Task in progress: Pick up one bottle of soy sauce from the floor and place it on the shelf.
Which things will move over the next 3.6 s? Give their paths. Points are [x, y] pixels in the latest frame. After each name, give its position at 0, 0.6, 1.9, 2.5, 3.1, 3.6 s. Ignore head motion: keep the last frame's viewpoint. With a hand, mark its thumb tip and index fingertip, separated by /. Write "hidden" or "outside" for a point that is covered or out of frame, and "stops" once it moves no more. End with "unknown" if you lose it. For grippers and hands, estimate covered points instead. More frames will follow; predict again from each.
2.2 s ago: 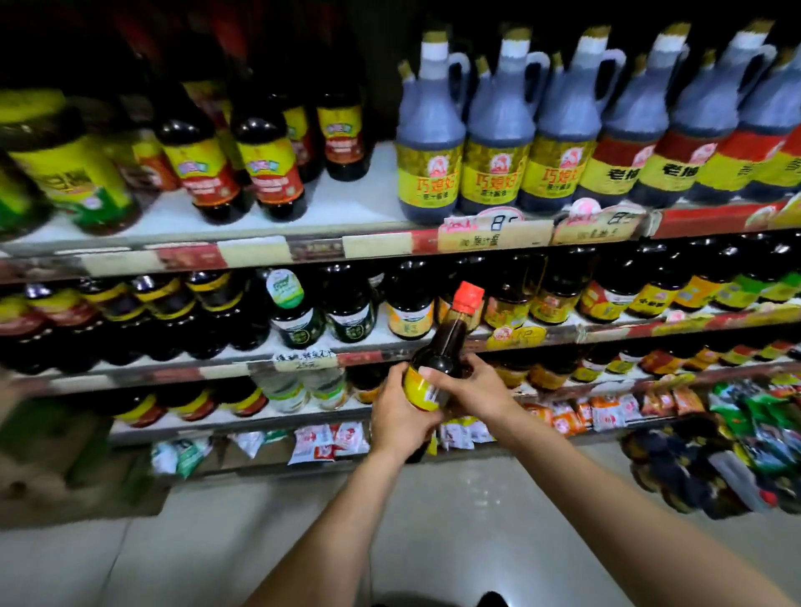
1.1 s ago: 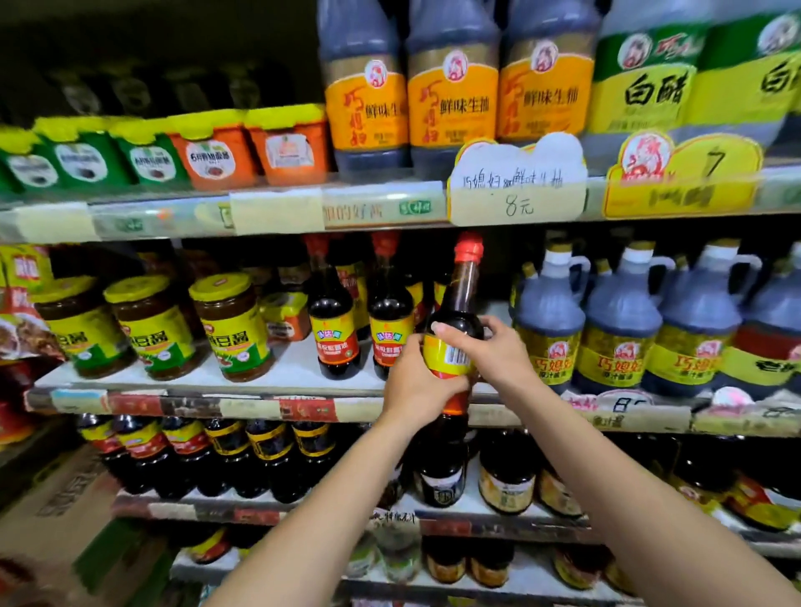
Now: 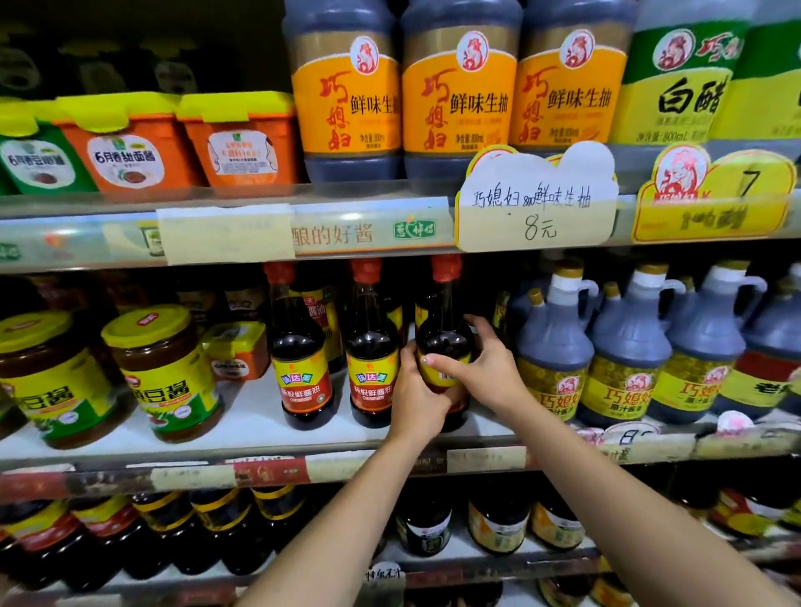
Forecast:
left hand: [464, 387]/[423, 332] [447, 415]/[422, 356] [455, 414]/[427, 378] [459, 413]/[420, 372] [451, 417]/[425, 380] [451, 418]/[425, 385]
right hand: [425, 358]/[455, 312] [434, 394]/[457, 355] [444, 394]/[453, 358] [441, 396]/[454, 352] [433, 400]/[457, 355] [438, 400]/[449, 361]

